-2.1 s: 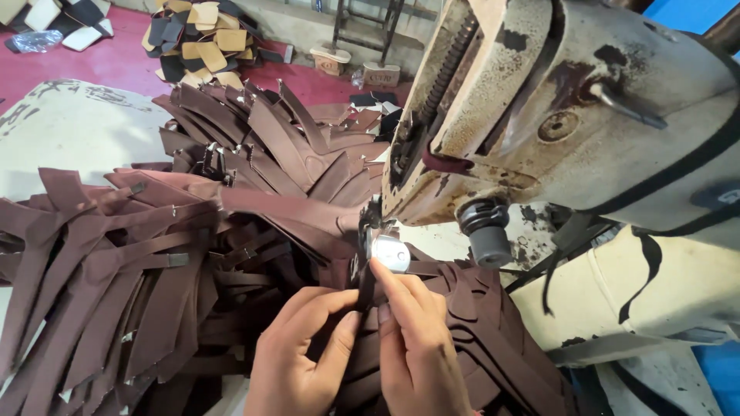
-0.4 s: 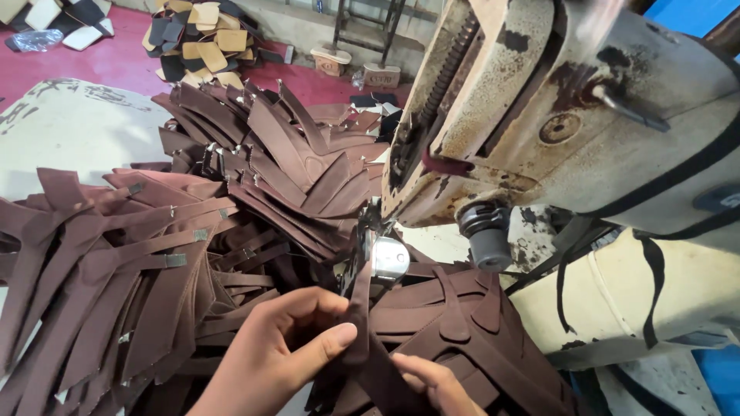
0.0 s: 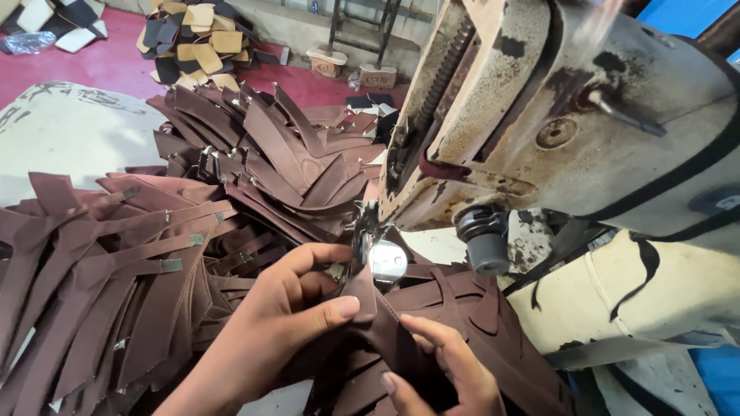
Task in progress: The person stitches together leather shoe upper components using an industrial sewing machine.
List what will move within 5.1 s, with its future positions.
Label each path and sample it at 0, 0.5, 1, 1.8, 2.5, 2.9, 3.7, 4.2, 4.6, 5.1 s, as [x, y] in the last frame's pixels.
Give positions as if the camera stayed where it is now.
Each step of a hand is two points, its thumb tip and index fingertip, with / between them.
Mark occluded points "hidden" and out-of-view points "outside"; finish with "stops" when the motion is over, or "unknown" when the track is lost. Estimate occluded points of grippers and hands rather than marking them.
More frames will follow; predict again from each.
brown Y-shaped leather strap: [361, 306] [367, 273] [364, 252] [362, 261] [344, 255] [338, 246] [332, 226] stops
brown Y-shaped leather strap: hidden hidden hidden hidden hidden [445, 317] [454, 325] [365, 380] [347, 353] [354, 302]
left hand: [350, 305]/[357, 268] [349, 255]/[364, 238] [353, 256]/[362, 242] [327, 241]/[314, 244] [343, 287]/[320, 297] [357, 300]/[338, 309] [349, 298]/[350, 275] [374, 317]/[374, 340] [359, 277]/[362, 310] [347, 297]/[349, 275]
right hand: [390, 378]/[407, 319] [376, 331]/[393, 280] [384, 312]/[395, 269] [410, 319]/[392, 276] [419, 257]/[388, 238] [375, 316]/[371, 265] [453, 360]/[473, 314] [399, 412]/[405, 385] [370, 384]/[375, 361] [382, 375]/[401, 322]

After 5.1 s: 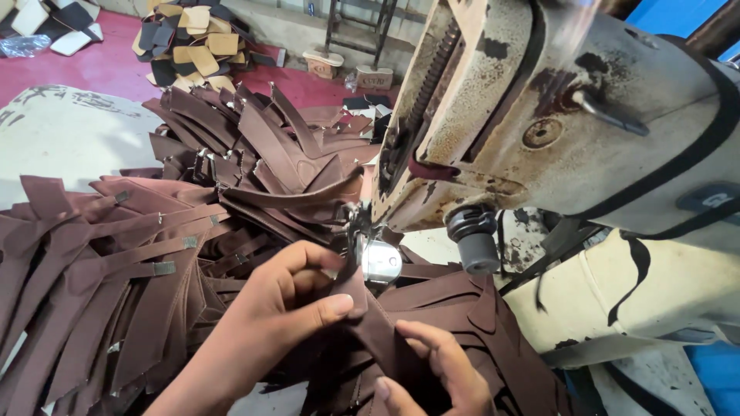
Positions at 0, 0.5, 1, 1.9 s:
brown Y-shaped leather strap: [353, 307] [361, 280] [360, 264] [356, 273]
left hand: [346, 302]/[348, 280] [347, 266]/[361, 239] [344, 259]/[358, 250] [321, 257]/[310, 247]
right hand: [381, 380]/[400, 326] [377, 339]/[392, 290] [383, 309]/[397, 268] [408, 343]/[387, 283]

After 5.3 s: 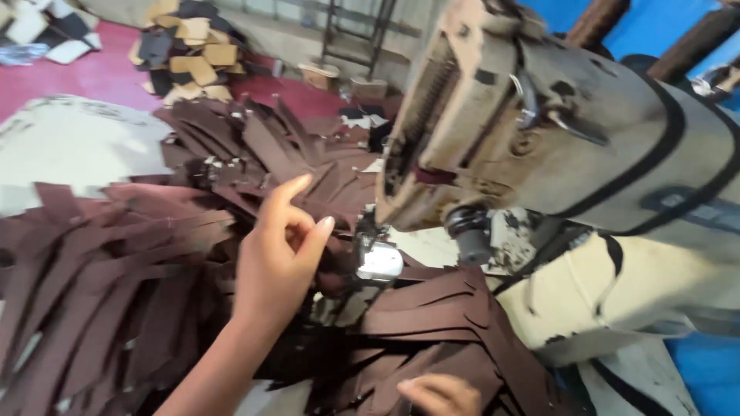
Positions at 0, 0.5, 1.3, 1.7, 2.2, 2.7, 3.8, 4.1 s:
brown Y-shaped leather strap: hidden [420, 369] [339, 354] [349, 330] [351, 286] [354, 262] stops
left hand: [337, 237]/[319, 189] [385, 357]/[383, 326] [352, 292]/[356, 323] [340, 334]/[348, 315] [343, 294]/[348, 248] [341, 254]/[357, 236] [322, 246]/[304, 219] [323, 244]/[312, 236]

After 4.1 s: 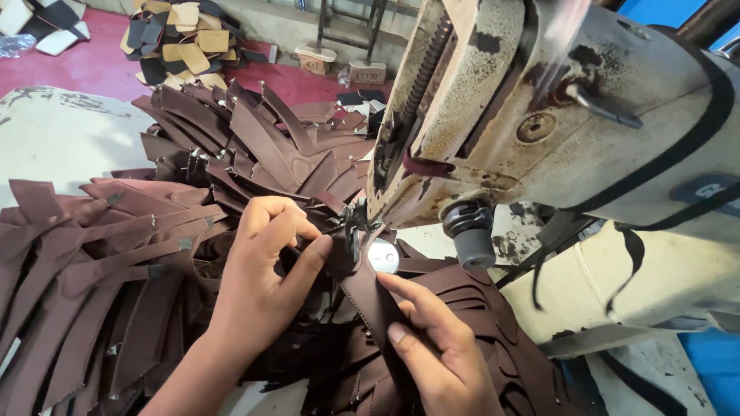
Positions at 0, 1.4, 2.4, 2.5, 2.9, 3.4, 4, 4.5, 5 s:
brown Y-shaped leather strap: [353, 268] [332, 239] [333, 218] stops
brown Y-shaped leather strap: hidden hidden [487, 329] [467, 339] [355, 383] [344, 357] [355, 315] [356, 278] [359, 259]
left hand: [323, 246]/[312, 238] [348, 325]/[341, 317] [370, 323]/[367, 298] [385, 339]/[383, 313] [367, 318]/[367, 350] [351, 293]/[356, 322] [346, 321]/[342, 278] [339, 268]/[351, 223] [343, 245]/[360, 241]
right hand: [396, 335]/[381, 282] [380, 322]/[366, 265] [481, 354]/[497, 323] [464, 367]/[477, 336] [390, 408]/[383, 379] [377, 387]/[368, 352] [383, 388]/[399, 332] [376, 348]/[391, 292] [373, 315]/[386, 264]

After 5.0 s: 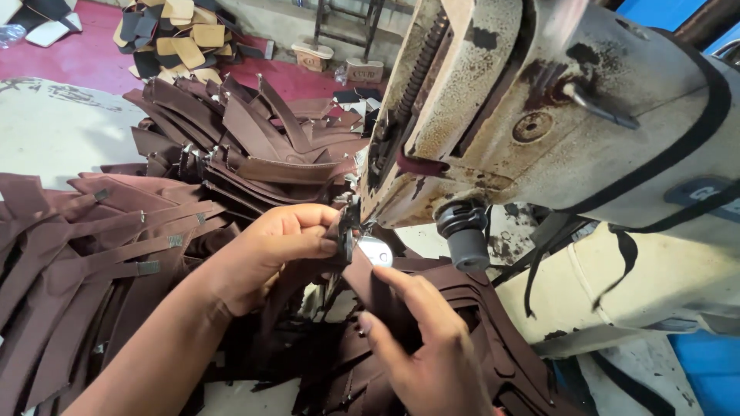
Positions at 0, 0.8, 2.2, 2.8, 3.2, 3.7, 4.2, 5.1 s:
brown Y-shaped leather strap: [353, 263] [352, 267] [317, 237] [321, 224] [309, 212] stops
brown Y-shaped leather strap: hidden hidden hidden hidden [473, 287] [341, 381] [341, 363] [350, 287]
left hand: [337, 248]/[355, 243] [322, 245]/[307, 220] [341, 319]/[331, 319] [333, 338]/[324, 298] [335, 327]/[332, 289] [357, 316]/[359, 327] [344, 291]/[344, 317] [331, 276]/[338, 239]
right hand: [368, 321]/[381, 267] [393, 336]/[382, 286] [362, 314]/[356, 265] [400, 328]/[400, 279] [463, 305]/[483, 271] [398, 388]/[390, 361] [385, 395]/[369, 356] [371, 352]/[386, 292]

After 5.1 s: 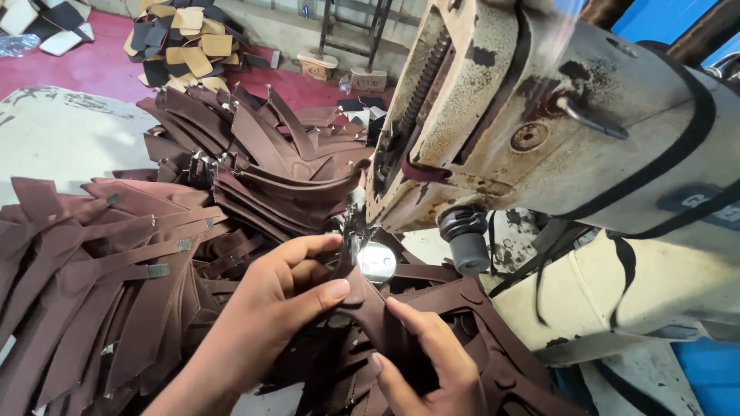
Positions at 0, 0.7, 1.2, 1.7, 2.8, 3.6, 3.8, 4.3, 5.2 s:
brown Y-shaped leather strap: [356, 296] [353, 279] [351, 266] [344, 279] [330, 259] [336, 258] [327, 260] [320, 229] [335, 225]
left hand: [338, 285]/[344, 248] [339, 249]/[358, 254] [337, 256]/[354, 249] [334, 270]/[320, 258] [331, 300]/[311, 306] [352, 306]/[335, 317] [351, 312]/[337, 318] [331, 340]/[329, 308] outside/[469, 387]
right hand: [376, 361]/[391, 302] [367, 331]/[381, 278] [373, 303]/[382, 257] [369, 343]/[375, 290] [400, 263]/[389, 246] [370, 324]/[365, 268] [371, 320]/[363, 270] [368, 320]/[357, 271] [502, 404]/[503, 346]

